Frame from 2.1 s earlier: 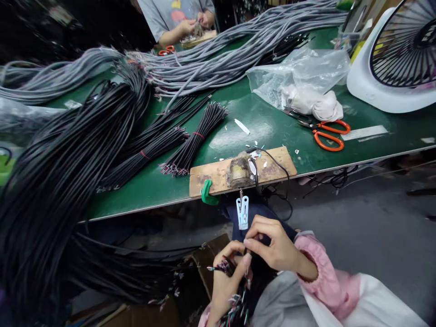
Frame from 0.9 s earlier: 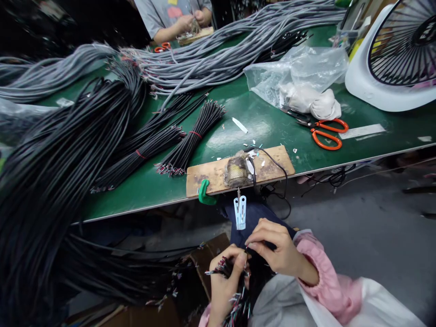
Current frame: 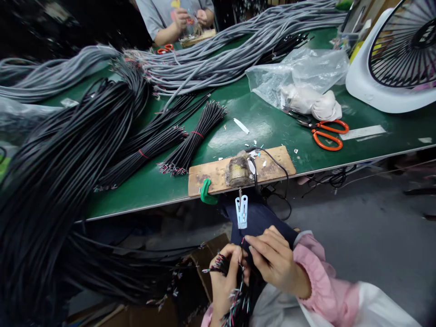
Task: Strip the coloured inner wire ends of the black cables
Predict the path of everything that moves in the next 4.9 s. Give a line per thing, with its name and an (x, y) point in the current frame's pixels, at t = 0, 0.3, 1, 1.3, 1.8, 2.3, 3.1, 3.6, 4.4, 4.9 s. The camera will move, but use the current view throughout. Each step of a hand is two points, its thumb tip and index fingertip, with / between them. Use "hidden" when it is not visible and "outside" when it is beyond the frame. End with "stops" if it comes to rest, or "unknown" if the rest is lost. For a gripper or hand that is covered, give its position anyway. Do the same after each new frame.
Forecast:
bunch of black cables with coloured wire ends: (236, 285) (238, 286) (237, 285) (233, 284) (221, 266) (221, 255) (225, 265) (237, 282) stops
left hand: (242, 248)/(242, 264) (245, 248)/(246, 263) (240, 248)/(242, 263) (242, 248)/(244, 264) (243, 250)/(244, 256) (239, 235)/(241, 239) (245, 243)/(245, 257) (251, 246)/(246, 254) (249, 248)/(247, 258) (247, 246)/(246, 260)
right hand: (255, 248)/(243, 240) (251, 243)/(244, 244) (246, 243)/(242, 240) (242, 247)/(243, 251) (243, 229)/(242, 234) (241, 196)/(233, 214) (248, 227)/(247, 230) (246, 236)/(247, 244) (251, 238)/(246, 245) (253, 238)/(245, 237)

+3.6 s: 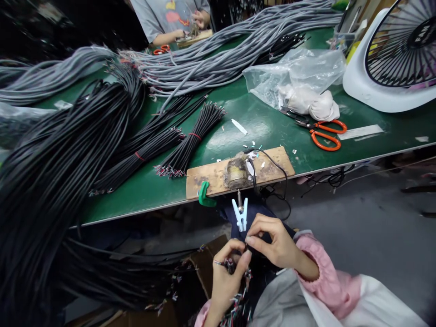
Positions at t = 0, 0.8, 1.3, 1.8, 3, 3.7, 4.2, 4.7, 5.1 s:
bunch of black cables with coloured wire ends: (237, 286) (236, 286) (235, 286) (235, 283) (216, 258) (218, 263) (226, 279) (227, 282) (227, 284)
left hand: (250, 249)/(245, 257) (249, 250)/(247, 261) (246, 248)/(245, 262) (245, 246)/(244, 260) (238, 240)/(240, 244) (238, 245)/(241, 251) (241, 251)/(243, 256) (243, 257)/(246, 266) (239, 253)/(238, 272)
right hand: (245, 239)/(246, 246) (251, 240)/(246, 248) (253, 240)/(244, 240) (245, 239)/(243, 236) (243, 201)/(231, 219) (249, 216)/(245, 229) (246, 243)/(248, 252) (245, 251)/(251, 264) (249, 243)/(246, 251)

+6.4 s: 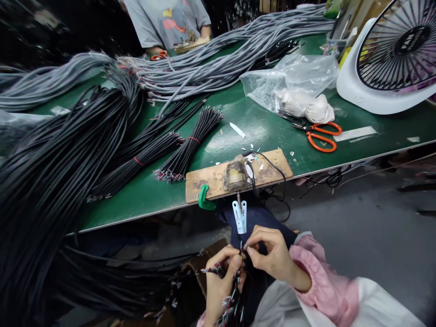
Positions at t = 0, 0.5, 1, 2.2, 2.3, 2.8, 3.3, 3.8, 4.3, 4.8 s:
bunch of black cables with coloured wire ends: (230, 291) (232, 293) (231, 293) (230, 291) (230, 291) (240, 290) (236, 291) (235, 289) (236, 292) (233, 290)
left hand: (242, 254)/(242, 263) (246, 257)/(245, 269) (242, 255)/(244, 266) (237, 249)/(239, 268) (239, 251)/(240, 274) (255, 259)/(248, 257) (247, 254)/(246, 265) (243, 252)/(242, 260) (242, 260)/(244, 266) (243, 259)/(247, 268)
right hand: (248, 247)/(244, 252) (247, 246)/(243, 253) (245, 249)/(241, 251) (247, 245)/(247, 254) (245, 240)/(245, 248) (236, 262)/(233, 266) (242, 248)/(238, 248) (240, 245)/(243, 250) (246, 236)/(244, 240) (244, 245)/(245, 253)

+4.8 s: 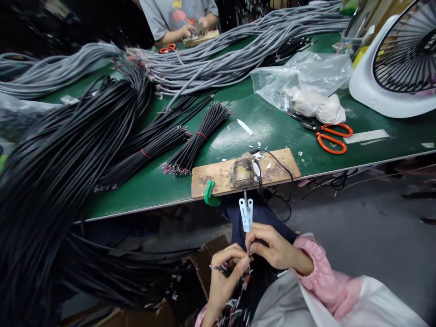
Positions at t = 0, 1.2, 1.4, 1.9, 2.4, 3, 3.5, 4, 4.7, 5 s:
bunch of black cables with coloured wire ends: (237, 287) (228, 255) (228, 254) (233, 272) (231, 286) (230, 283) (234, 285) stops
left hand: (247, 257)/(250, 266) (248, 236)/(248, 245) (248, 234)/(248, 244) (251, 254)/(251, 264) (248, 258)/(249, 268) (239, 250)/(240, 266) (245, 249)/(246, 257) (239, 247)/(238, 237) (237, 248)/(234, 235) (238, 247)/(235, 237)
right hand: (249, 243)/(249, 251) (246, 199)/(233, 217) (254, 196)/(235, 222) (252, 234)/(259, 249) (258, 248)/(253, 252) (252, 254)/(244, 253) (249, 242)/(247, 248) (246, 240)/(240, 246) (251, 244)/(244, 246) (247, 238)/(242, 244)

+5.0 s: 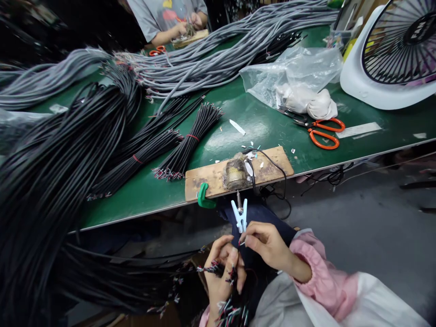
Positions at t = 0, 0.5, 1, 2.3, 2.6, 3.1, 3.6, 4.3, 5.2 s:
bunch of black cables with coloured wire ends: (228, 289) (228, 289) (229, 289) (236, 290) (235, 281) (234, 267) (233, 265) (235, 264) (234, 278)
left hand: (235, 248)/(231, 238) (235, 248)/(232, 238) (236, 248)/(234, 237) (244, 251)/(242, 240) (244, 255)/(247, 262) (240, 241)/(246, 248) (236, 238)/(242, 239) (241, 237)/(250, 239) (250, 254)/(252, 254)
right hand: (243, 238)/(239, 245) (244, 243)/(238, 247) (240, 246)/(238, 246) (242, 245)/(238, 251) (251, 238)/(247, 244) (247, 203)/(225, 218) (245, 202)/(232, 223) (244, 201)/(235, 221) (252, 241)/(243, 245)

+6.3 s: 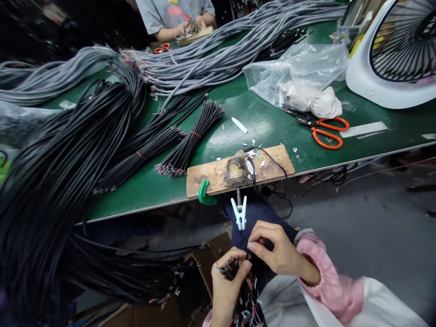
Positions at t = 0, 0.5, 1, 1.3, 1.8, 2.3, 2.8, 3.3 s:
bunch of black cables with coloured wire ends: (238, 287) (235, 290) (234, 290) (232, 288) (235, 289) (243, 291) (235, 291) (225, 286)
left hand: (249, 259)/(247, 265) (242, 257)/(246, 271) (241, 255)/(245, 269) (238, 255)/(242, 270) (242, 254)/(245, 269) (242, 253)/(242, 244) (239, 255)/(240, 246) (235, 256)/(233, 261)
right hand: (249, 244)/(250, 252) (250, 249)/(247, 255) (249, 245)/(244, 249) (249, 246)/(243, 248) (248, 245)/(244, 249) (239, 249)/(239, 254) (237, 252)/(237, 255) (239, 249)/(232, 250)

